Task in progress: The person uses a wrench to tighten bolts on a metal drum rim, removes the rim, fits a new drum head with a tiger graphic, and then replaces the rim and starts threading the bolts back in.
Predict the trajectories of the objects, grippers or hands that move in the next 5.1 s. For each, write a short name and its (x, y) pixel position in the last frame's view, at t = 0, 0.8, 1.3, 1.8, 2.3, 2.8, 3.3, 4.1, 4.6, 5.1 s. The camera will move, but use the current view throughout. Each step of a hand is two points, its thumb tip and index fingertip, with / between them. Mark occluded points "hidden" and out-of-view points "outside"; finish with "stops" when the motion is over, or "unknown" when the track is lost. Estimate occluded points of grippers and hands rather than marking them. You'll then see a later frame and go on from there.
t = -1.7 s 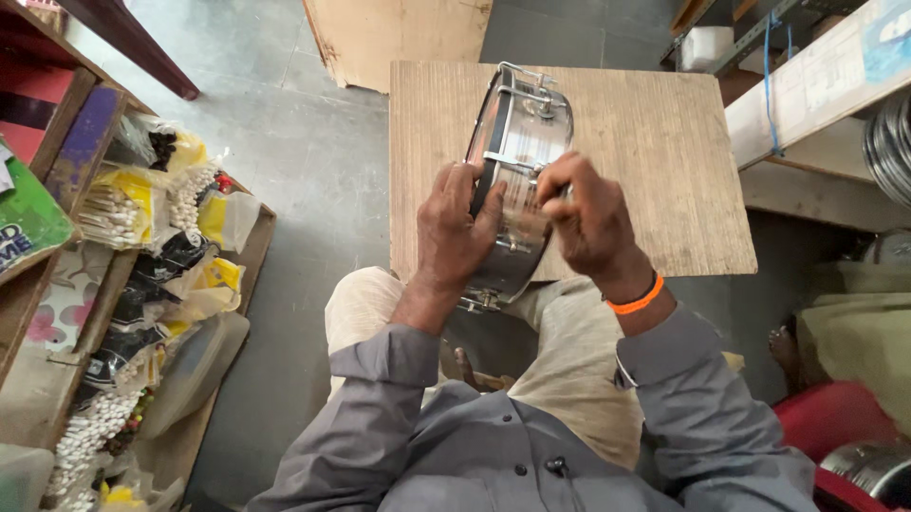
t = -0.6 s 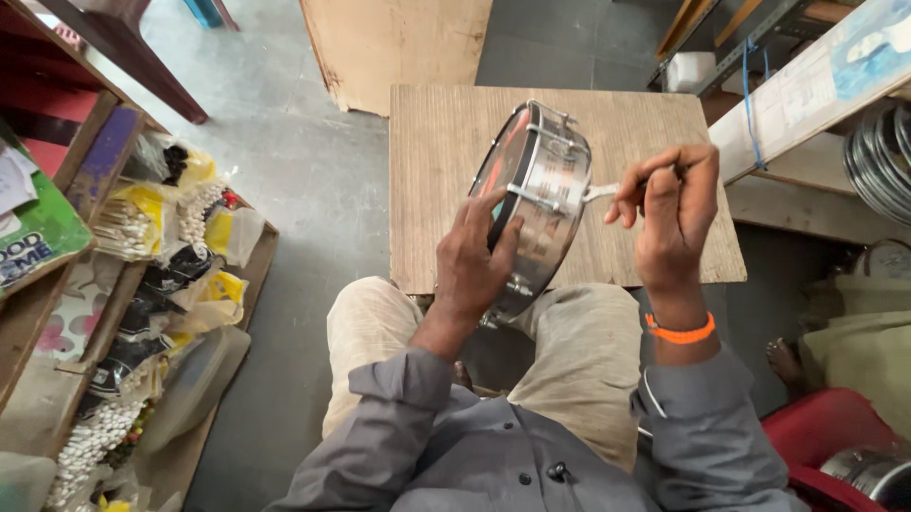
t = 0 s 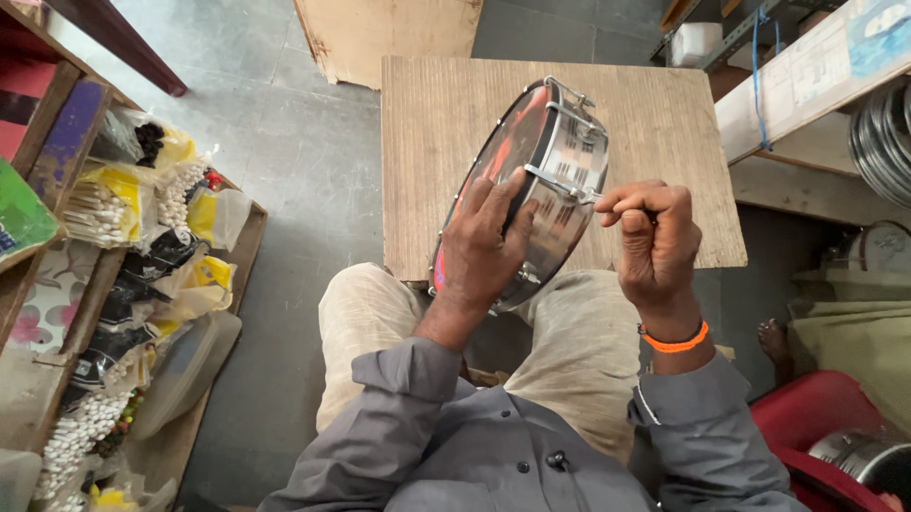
metal drum with red printed head: (521, 193) (524, 193) (527, 188) (530, 179) (534, 195) (530, 191) (532, 167) (540, 180) (539, 189) (540, 175)
small steel open-end wrench: (629, 208) (610, 151) (622, 209) (613, 180) (607, 141) (684, 201) (633, 208) hidden hidden hidden
left hand: (532, 205)/(520, 169) (534, 200)/(520, 171) (538, 204)/(521, 172) (531, 195)/(518, 164) (514, 259)/(494, 222) (520, 229)/(506, 201) (518, 194)/(501, 173) (537, 242)/(526, 204) (543, 236)/(538, 205) (532, 221)/(522, 189)
right hand: (627, 213)/(630, 205) (650, 97)/(629, 116) (620, 217)/(623, 214) (617, 165)/(613, 175) (632, 79)/(614, 107) (721, 171)/(708, 173) (648, 201)/(654, 189) (546, 258)/(521, 229) (605, 202)/(585, 186) (581, 203)/(531, 188)

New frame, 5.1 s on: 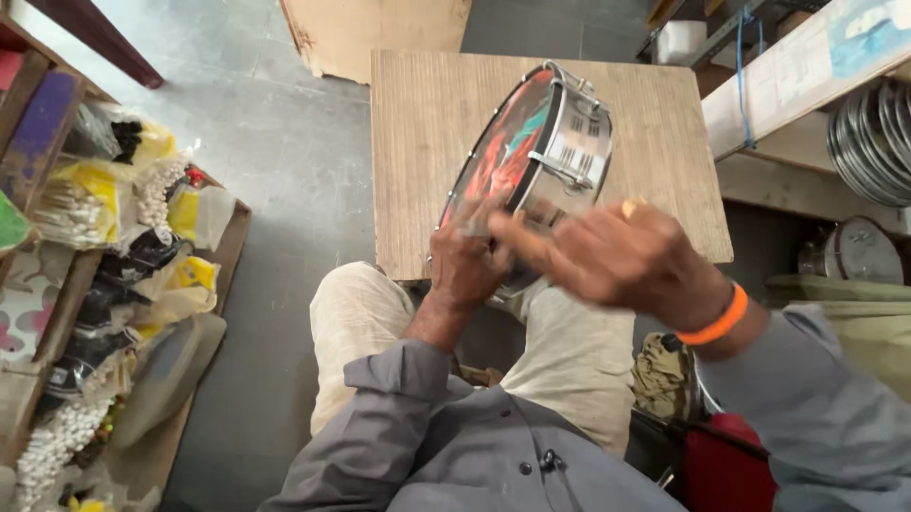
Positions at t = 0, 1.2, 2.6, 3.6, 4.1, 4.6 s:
metal drum with red printed head: (527, 174) (522, 174) (507, 184) (522, 188) stops
small steel open-end wrench: hidden (630, 209) (586, 284) (614, 227) (592, 234) (602, 141)
left hand: (519, 219)/(509, 187) (511, 207)/(493, 178) (486, 260)/(457, 218) (520, 210)/(498, 201) (532, 210)/(506, 200) (535, 192)/(510, 177)
right hand: (567, 199)/(518, 184) (631, 207)/(649, 201) (601, 252)/(590, 249) (633, 249)/(625, 232) (577, 255)/(587, 247) (637, 83)/(619, 109)

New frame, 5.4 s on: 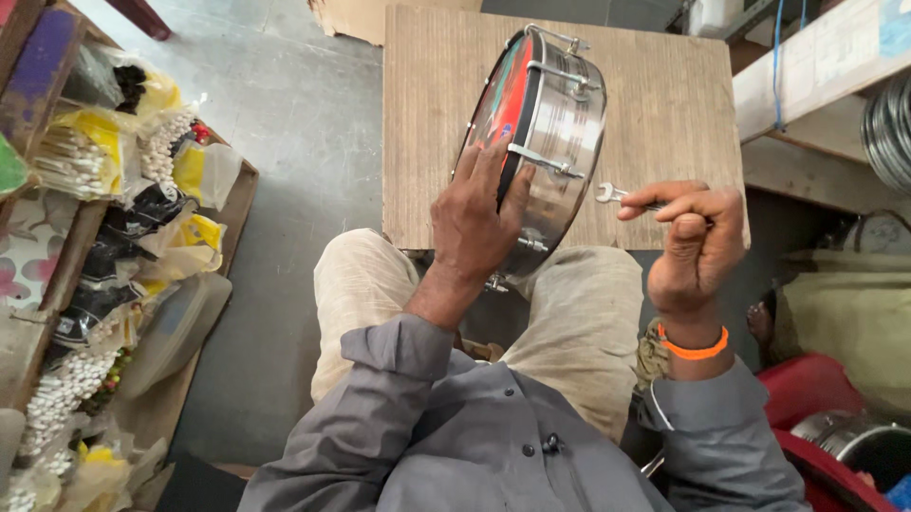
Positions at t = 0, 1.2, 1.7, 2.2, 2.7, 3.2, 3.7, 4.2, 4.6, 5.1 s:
metal drum with red printed head: (534, 152) (525, 148) (531, 133) (531, 129) (542, 142) (519, 150) (518, 144) (517, 151) (518, 137) (521, 134)
small steel open-end wrench: (648, 202) (652, 123) (595, 164) (625, 105) (637, 100) (647, 183) (604, 175) (619, 104) (633, 154) (630, 118)
left hand: (526, 172)/(505, 137) (542, 145)/(520, 107) (538, 135)/(516, 99) (548, 150)/(531, 104) (519, 225)/(507, 182) (535, 178)/(520, 134) (542, 168)/(523, 125) (542, 172)/(528, 131) (529, 149)/(514, 111) (540, 153)/(524, 111)
right hand: (685, 223)/(671, 211) (710, 83)/(675, 110) (567, 201)/(585, 194) (663, 44)/(642, 77) (694, 29)/(667, 57) (687, 202)/(671, 193) (594, 197)/(607, 195) (651, 41)/(633, 70) (651, 174)/(647, 170) (664, 103)/(650, 120)

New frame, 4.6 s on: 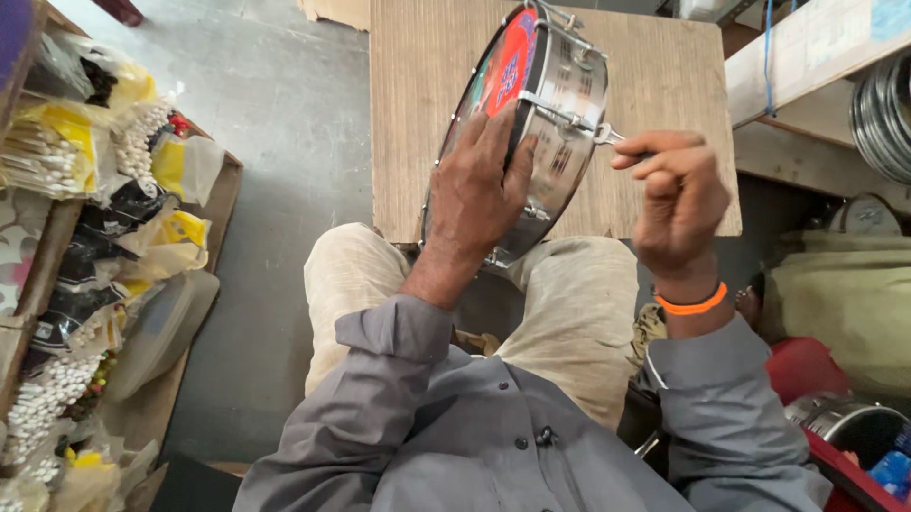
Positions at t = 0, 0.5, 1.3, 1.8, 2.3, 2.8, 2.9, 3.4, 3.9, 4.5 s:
metal drum with red printed head: (520, 131) (522, 128) (527, 130) (526, 125) (521, 133) (516, 122) (508, 116) (513, 120) stops
small steel open-end wrench: (639, 149) (636, 112) (618, 143) (623, 93) (636, 77) (643, 144) (638, 141) (607, 129) (625, 77) (608, 132)
left hand: (531, 143)/(515, 103) (542, 147)/(526, 103) (534, 131)/(519, 94) (536, 131)/(521, 89) (510, 220)/(494, 170) (508, 155)/(483, 89) (514, 142)/(488, 73) (530, 140)/(501, 76) (541, 163)/(525, 92) (528, 150)/(503, 84)
right hand: (658, 171)/(653, 166) (672, 97)/(657, 114) (607, 166)/(616, 161) (662, 60)/(651, 88) (693, 21)/(667, 52) (720, 144)/(681, 143) (702, 156)/(670, 150) (601, 152)/(608, 150) (665, 9)/(640, 48) (606, 156)/(612, 150)

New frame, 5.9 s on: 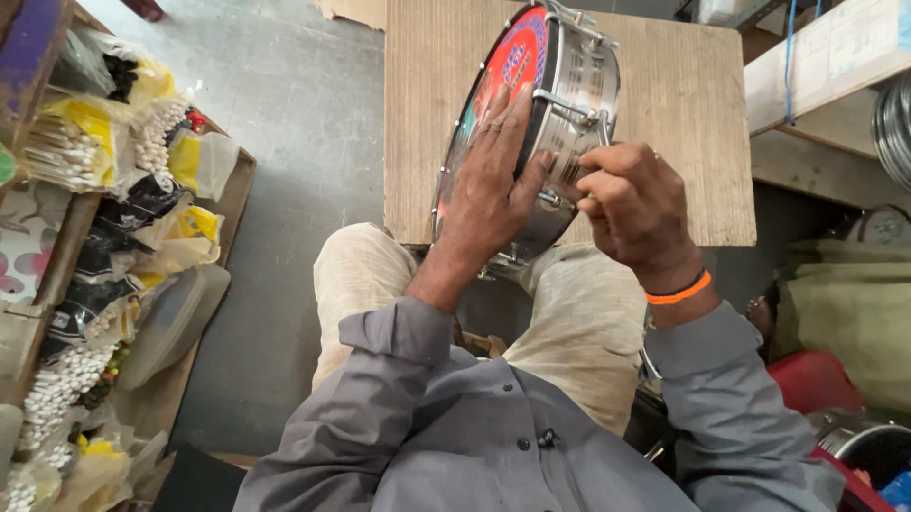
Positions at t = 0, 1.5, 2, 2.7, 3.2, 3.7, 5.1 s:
small steel open-end wrench: (608, 145) (642, 143) (601, 150) (660, 104) (615, 142) (637, 88) (650, 66)
left hand: (546, 159)/(526, 90) (521, 146)/(503, 93) (537, 150)/(516, 100) (533, 143)/(517, 93) (544, 138)/(525, 87) (544, 146)/(529, 97) (535, 183)/(514, 124)
right hand: (596, 177)/(603, 175) (686, 166)/(668, 154) (586, 183)/(597, 165) (735, 94)/(703, 115) (594, 173)/(603, 172) (697, 26)/(669, 56) outside/(677, 26)

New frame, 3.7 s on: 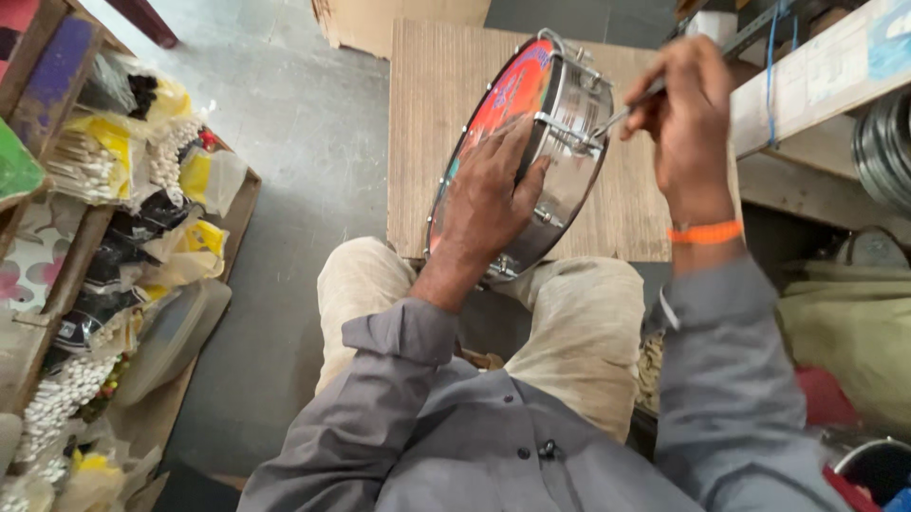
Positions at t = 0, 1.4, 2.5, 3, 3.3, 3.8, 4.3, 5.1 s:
metal drum with red printed head: (521, 156) (532, 142) (519, 147) (522, 145) (519, 145) (519, 140) stops
small steel open-end wrench: (631, 108) (642, 88) (633, 172) (649, 123) (639, 106) (607, 152) (624, 80) (553, 201)
left hand: (543, 162)/(529, 115) (534, 196)/(514, 140) (549, 161)/(535, 107) (549, 168)/(540, 106) (546, 162)/(533, 102) (537, 147)/(520, 91) (542, 147)/(526, 89) (490, 198)/(470, 153)
right hand: (686, 52)/(661, 79) (694, 28)/(667, 51) (636, 192)/(636, 192) (687, 80)/(664, 106) (705, 51)/(677, 78) (596, 167)/(604, 169) (671, 10)/(642, 49) (549, 199)/(546, 180)

